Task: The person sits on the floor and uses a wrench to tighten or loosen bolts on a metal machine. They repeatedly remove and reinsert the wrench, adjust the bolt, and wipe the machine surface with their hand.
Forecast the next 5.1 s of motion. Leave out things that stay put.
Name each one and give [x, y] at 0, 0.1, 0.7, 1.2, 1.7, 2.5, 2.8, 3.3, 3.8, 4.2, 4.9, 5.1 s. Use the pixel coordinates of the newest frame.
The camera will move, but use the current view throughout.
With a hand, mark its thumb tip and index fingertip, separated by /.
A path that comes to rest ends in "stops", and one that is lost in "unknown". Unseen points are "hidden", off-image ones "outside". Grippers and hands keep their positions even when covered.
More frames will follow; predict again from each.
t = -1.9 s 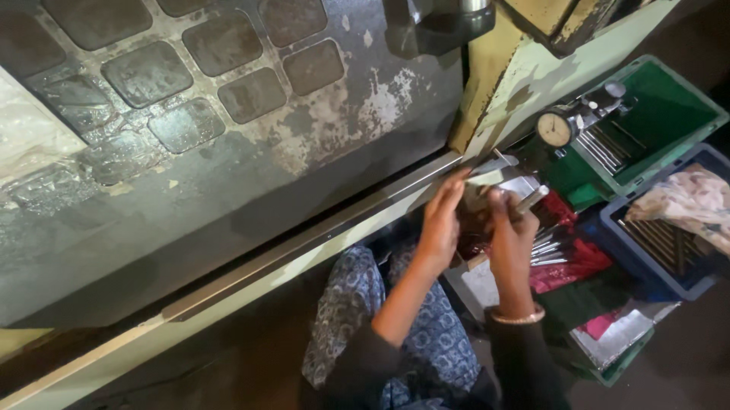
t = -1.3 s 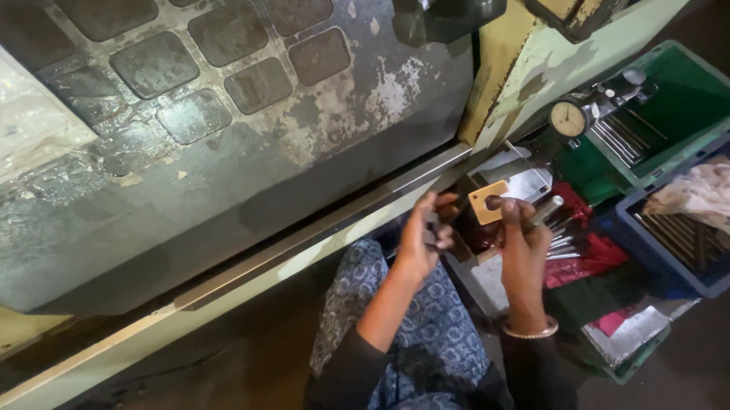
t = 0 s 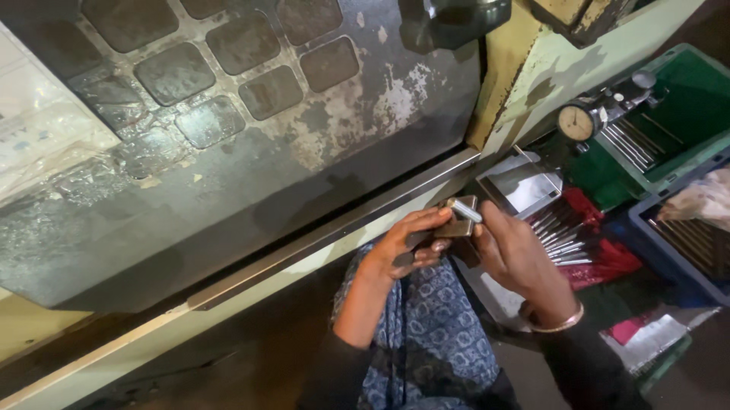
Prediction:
steel rod with a shiny machined end: [476, 218] [473, 226] [499, 218] [471, 227] [492, 215] [473, 226] [470, 229] [478, 237] [476, 235] [471, 238] [472, 232] [472, 231]
flat slotted metal snap gauge: [457, 219] [459, 225] [478, 215] [462, 174] [455, 172] [465, 175] [467, 176] [480, 177] [473, 175] [476, 176] [462, 171] [463, 168]
flat slotted metal snap gauge: [411, 253] [411, 254] [433, 247] [447, 233] [459, 220] [463, 225] [463, 226] [473, 225] [470, 223] stops
left hand: [441, 210]/[452, 223] [444, 217]/[456, 227] [465, 203]/[473, 221] [457, 177]/[463, 182] [450, 173]/[459, 172] [460, 175]/[471, 176] [465, 177]/[474, 176] [478, 182]/[483, 185] [471, 180]/[477, 179] [474, 179]/[480, 174] [461, 173]/[466, 173] [465, 172]/[468, 173]
right hand: [479, 227]/[481, 225] [479, 232]/[468, 244] [489, 238]/[481, 214] [454, 223]/[469, 208] [507, 228]/[498, 207] [479, 245]/[484, 222] [471, 243]/[476, 226] [464, 255]/[467, 238] [461, 255]/[472, 247] [460, 256]/[460, 246] [475, 248]/[477, 244] [468, 255]/[473, 245]

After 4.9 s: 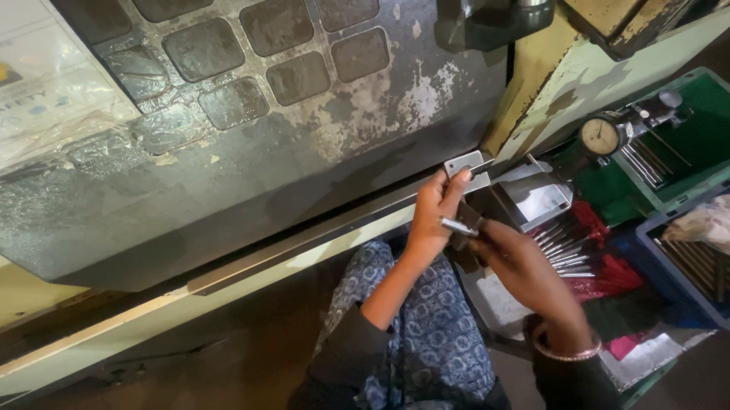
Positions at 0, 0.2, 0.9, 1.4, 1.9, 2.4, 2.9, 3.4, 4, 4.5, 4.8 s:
steel rod with a shiny machined end: [473, 233] [474, 233] [488, 216] [514, 180] [525, 194] [571, 171] [647, 160] [649, 136] hidden hidden hidden
flat slotted metal snap gauge: [467, 172] [468, 169] [443, 165] [448, 183] [457, 201] hidden hidden hidden hidden hidden hidden
flat slotted metal snap gauge: [465, 224] [466, 225] [461, 212] [478, 183] [493, 190] hidden hidden hidden hidden hidden hidden
left hand: [466, 174]/[470, 174] [469, 174]/[472, 174] [433, 167]/[447, 167] [449, 178]/[462, 185] [464, 197]/[462, 188] [491, 207]/[493, 202] [519, 204]/[520, 201] [519, 202]/[524, 201] [520, 216]/[525, 216] [503, 205]/[508, 203] [502, 210]/[509, 208]
right hand: [476, 250]/[478, 246] [469, 257]/[474, 247] [477, 230]/[471, 226] [488, 189]/[487, 188] [502, 200]/[502, 200] [567, 176]/[579, 179] [635, 163]/[642, 173] [649, 127]/[650, 132] [545, 228]/[591, 221] [578, 248]/[606, 256] [583, 247]/[617, 258]

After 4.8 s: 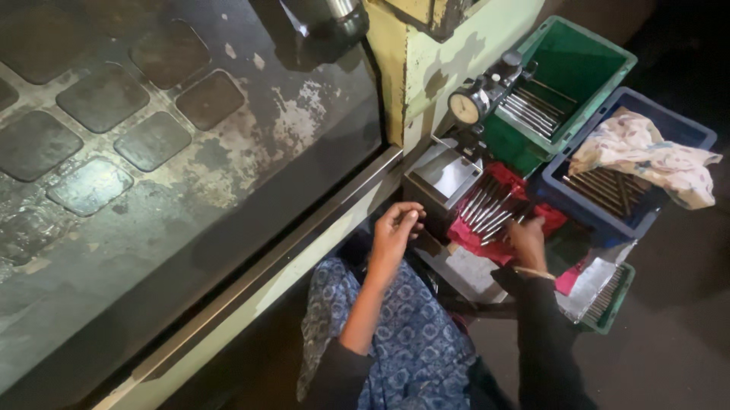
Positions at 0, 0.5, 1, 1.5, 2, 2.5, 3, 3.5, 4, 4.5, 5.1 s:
dark steel rod: [519, 221] [480, 214] [441, 230] [404, 179] [372, 21] [354, 16] [359, 17] stops
left hand: [413, 212]/[419, 207] [459, 238]/[452, 211] [444, 254]/[446, 233] [317, 218]/[307, 182] [187, 106]/[146, 67] [200, 101]/[157, 60] [181, 112]/[139, 71] stops
right hand: [509, 218]/[541, 219] [499, 203]/[475, 192] [443, 218]/[422, 213] [421, 182]/[409, 171] outside outside outside outside outside outside outside

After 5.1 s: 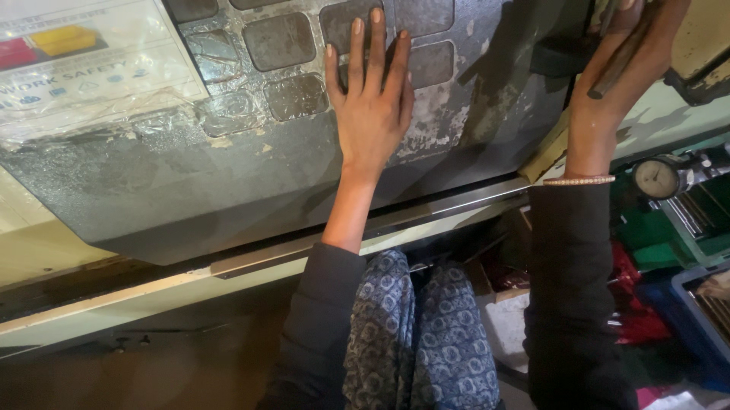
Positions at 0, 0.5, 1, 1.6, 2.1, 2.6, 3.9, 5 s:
right hand: [624, 8]/outside [622, 12]/outside [617, 19]/[634, 3] [613, 20]/[627, 7] [614, 21]/[626, 7] [617, 20]/[627, 8] [616, 30]/[626, 18] [612, 29]/[620, 18]

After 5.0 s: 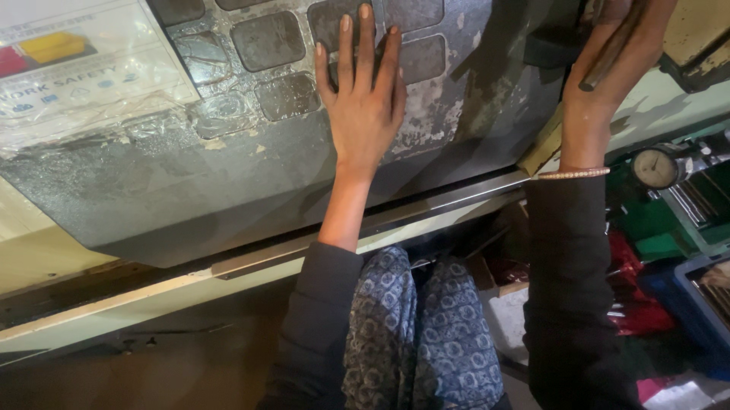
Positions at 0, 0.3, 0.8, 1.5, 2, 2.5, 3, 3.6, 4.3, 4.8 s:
right hand: [611, 12]/outside [608, 9]/[617, 0] [610, 5]/outside [615, 5]/outside outside outside outside outside outside [615, 7]/outside

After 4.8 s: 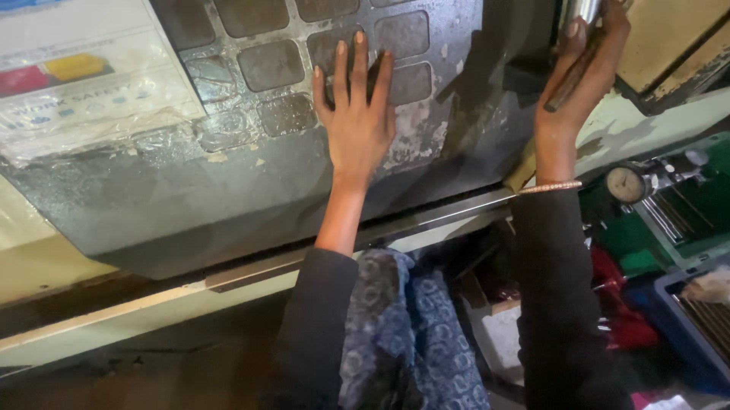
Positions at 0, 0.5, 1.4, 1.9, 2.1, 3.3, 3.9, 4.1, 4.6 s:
dark steel rod: [576, 69] [571, 62] [574, 54] [575, 71] [574, 80] [595, 75] stops
left hand: [385, 104]/[386, 54] [384, 99]/[388, 49] [385, 99]/[387, 50] [382, 105]/[388, 55] [384, 111]/[390, 58] [404, 100]/[402, 46] [404, 99]/[403, 49] stops
right hand: [579, 30]/[602, 2] [576, 25]/[599, 5] [593, 22]/[588, 24] [586, 30]/[617, 5] [590, 32]/[617, 7] [611, 25]/outside stops

